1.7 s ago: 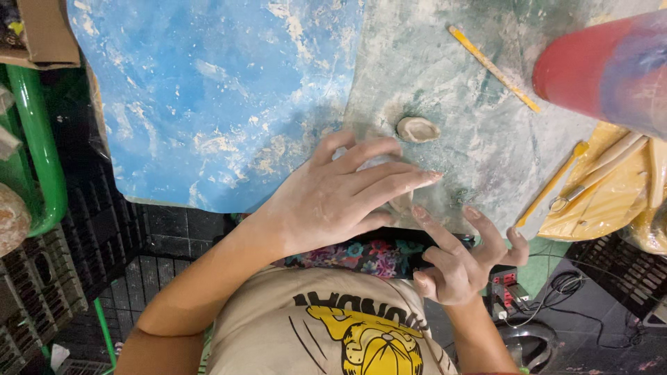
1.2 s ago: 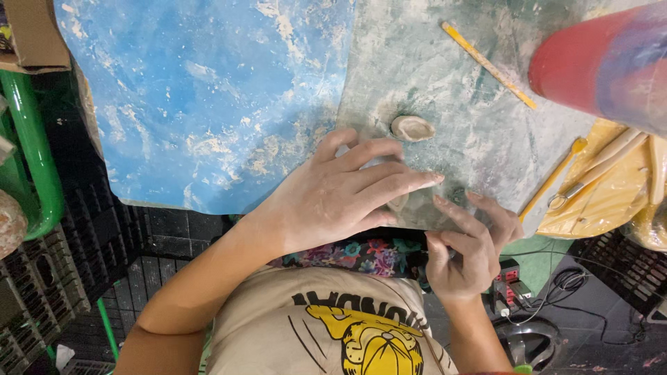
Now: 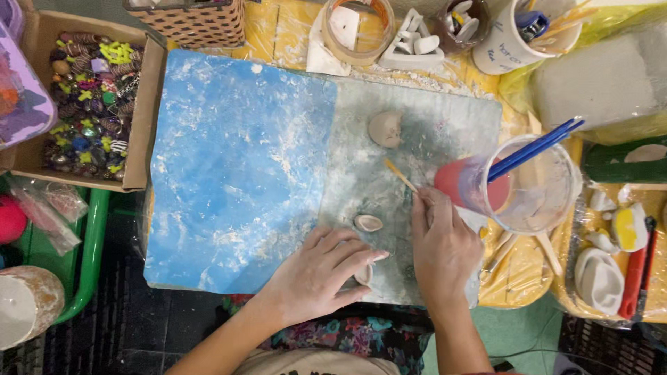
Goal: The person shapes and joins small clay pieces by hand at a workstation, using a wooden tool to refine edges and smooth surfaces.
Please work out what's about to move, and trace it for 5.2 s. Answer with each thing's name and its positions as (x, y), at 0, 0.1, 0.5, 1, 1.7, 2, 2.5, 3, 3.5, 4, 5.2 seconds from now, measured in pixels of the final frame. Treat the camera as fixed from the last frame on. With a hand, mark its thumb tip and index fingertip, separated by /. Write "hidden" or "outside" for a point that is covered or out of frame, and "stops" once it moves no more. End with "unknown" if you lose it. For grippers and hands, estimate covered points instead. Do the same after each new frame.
thin yellow sculpting tool: (411, 185) (409, 193) (427, 250) (424, 251) (410, 250) (410, 250) (421, 244) (415, 242) (411, 240) (410, 239) (431, 244)
left hand: (367, 296)/(383, 250) (366, 293)/(381, 249) (368, 280)/(361, 259) (367, 282)/(362, 255) (369, 281)/(356, 260) (368, 282)/(357, 261) (368, 275)/(363, 248) (366, 274)/(362, 248) (367, 272)/(362, 249) (371, 269)/(361, 250) (367, 270)/(354, 251)
right hand: (418, 197)/(425, 191) (414, 204)/(424, 199) (438, 273)/(454, 262) (440, 248)/(433, 247) (417, 248)/(414, 244) (418, 247)/(417, 245) (434, 236)/(427, 240) (427, 232)/(418, 234) (417, 235)/(413, 233) (419, 238)/(416, 234) (448, 240)/(447, 236)

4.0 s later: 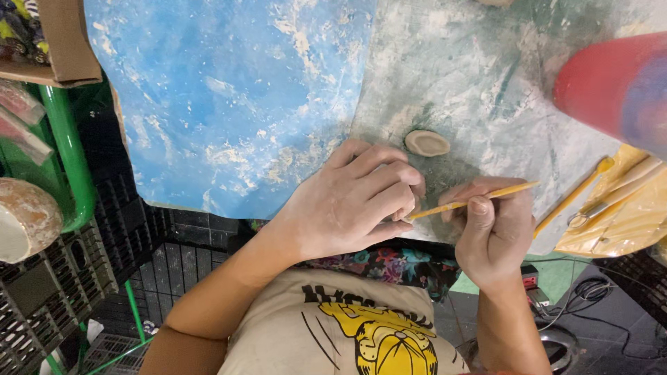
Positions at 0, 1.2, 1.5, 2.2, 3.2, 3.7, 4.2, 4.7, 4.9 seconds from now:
thin yellow sculpting tool: (471, 201) (507, 205) (517, 194) (498, 170) (467, 148) stops
left hand: (407, 232)/(399, 210) (402, 232)/(389, 208) (389, 233)/(387, 204) (393, 238)/(385, 207) (394, 231)/(391, 204) (397, 241)/(395, 205) (394, 236)/(394, 198) (391, 228)/(388, 215) (392, 230)/(393, 213)
right hand: (481, 197)/(476, 189) (526, 206)/(523, 197) (540, 209)/(540, 195) (492, 186)/(505, 182) (408, 282)/(429, 261) (403, 279)/(429, 260) (423, 269)/(447, 259) (500, 241)/(480, 241) (449, 204)/(479, 193)

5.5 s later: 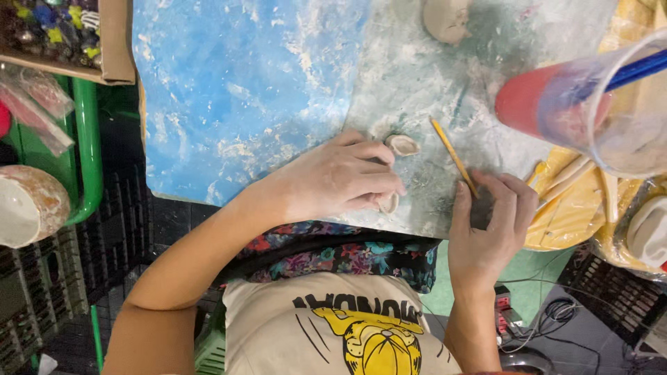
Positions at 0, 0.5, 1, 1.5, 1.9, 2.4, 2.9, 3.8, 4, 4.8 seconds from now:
thin yellow sculpting tool: (454, 157) (454, 157) (454, 157) (454, 157) (454, 157) (503, 239) (455, 239) (433, 241) (434, 244) (429, 255)
left hand: (382, 208)/(398, 193) (379, 186)/(372, 180) (366, 198)/(364, 194) (373, 255)/(380, 220) (379, 227)/(371, 185) (374, 206)/(374, 184) (366, 187)/(366, 170) (363, 186)/(367, 160) (363, 187)/(367, 161) (366, 189)/(374, 160)
right hand: (463, 187)/(480, 182) (445, 217)/(460, 216) (417, 227)/(427, 225) (412, 223)/(419, 227) (457, 186)/(479, 172) (480, 241)/(483, 238) (405, 225)/(432, 210) (385, 215)/(396, 209) (387, 217)/(398, 210) (382, 224)/(392, 219)

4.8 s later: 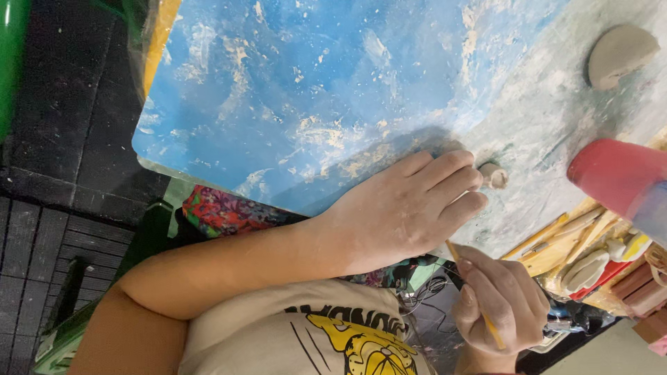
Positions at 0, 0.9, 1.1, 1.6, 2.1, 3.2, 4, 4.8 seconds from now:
thin yellow sculpting tool: (474, 294) (466, 298) (499, 281) (498, 269) (482, 282) (470, 289) (463, 298) (465, 298)
right hand: (467, 271)/(473, 264) (456, 276)/(465, 271) (499, 278)/(504, 264) (500, 251)/(498, 242) (482, 253)/(481, 249) (463, 262)/(468, 254) (459, 279)/(460, 267) (467, 283)/(464, 270)

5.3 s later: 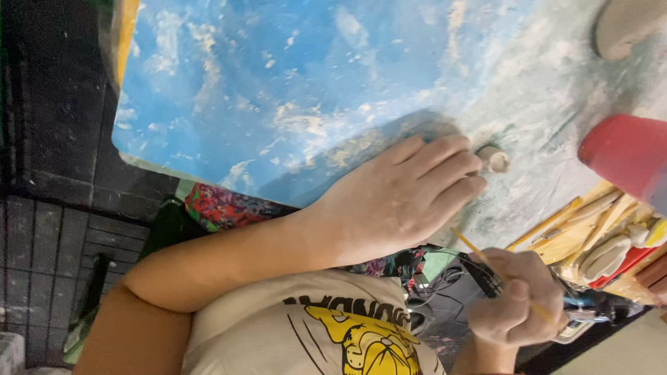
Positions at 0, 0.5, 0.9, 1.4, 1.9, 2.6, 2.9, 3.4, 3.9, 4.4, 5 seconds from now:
thin yellow sculpting tool: (502, 275) (522, 250) (503, 243) (502, 243) (504, 241) (506, 239) (510, 242) (498, 248) (484, 239) (486, 242) (488, 249)
left hand: (454, 200)/(485, 171) (425, 247)/(478, 187) (423, 251)/(475, 190) (424, 250)/(472, 187) (423, 248)/(472, 187) (422, 248)/(472, 187) (423, 246)/(471, 186) (421, 242)/(473, 191) (421, 239)/(475, 193) (417, 236)/(474, 193) (415, 231)/(470, 188)
right hand: (525, 275)/(499, 258) (542, 248)/(526, 231) (510, 235)/(499, 228) (506, 230)/(496, 224) (510, 226)/(497, 221) (518, 227)/(505, 227) (522, 231)/(510, 225) (511, 240)/(502, 230) (494, 233)/(486, 227) (494, 235)/(489, 231) (493, 243)/(489, 238)

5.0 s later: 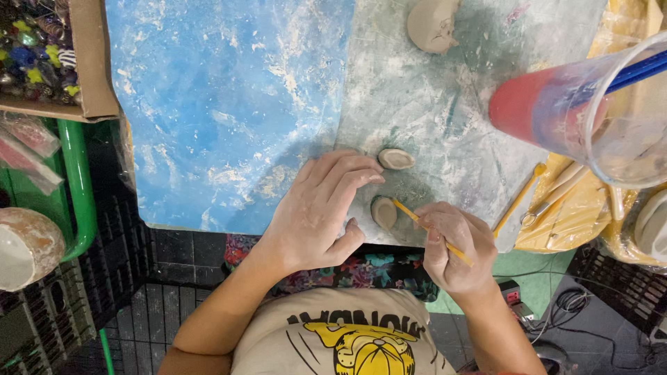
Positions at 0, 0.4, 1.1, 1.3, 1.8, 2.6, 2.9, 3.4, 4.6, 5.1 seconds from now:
thin yellow sculpting tool: (430, 229) (431, 236) (428, 244) (428, 245) (429, 250) (426, 255) (426, 257) (425, 260) (453, 234) (476, 268)
left hand: (350, 225)/(372, 178) (349, 226)/(373, 178) (353, 227)/(373, 178) (349, 224)/(372, 178) (348, 222)/(373, 174) (350, 222)/(373, 174) (350, 222)/(373, 174) (352, 222)/(375, 173) (395, 249)/(401, 236) (392, 232)/(402, 217)
right hand: (431, 222)/(430, 219) (432, 227)/(430, 225) (431, 235)/(428, 233) (431, 238)/(428, 233) (430, 242)/(429, 238) (427, 245)/(425, 240) (426, 247)/(423, 242) (424, 253)/(423, 246) (478, 222)/(454, 229) (507, 267)/(488, 264)

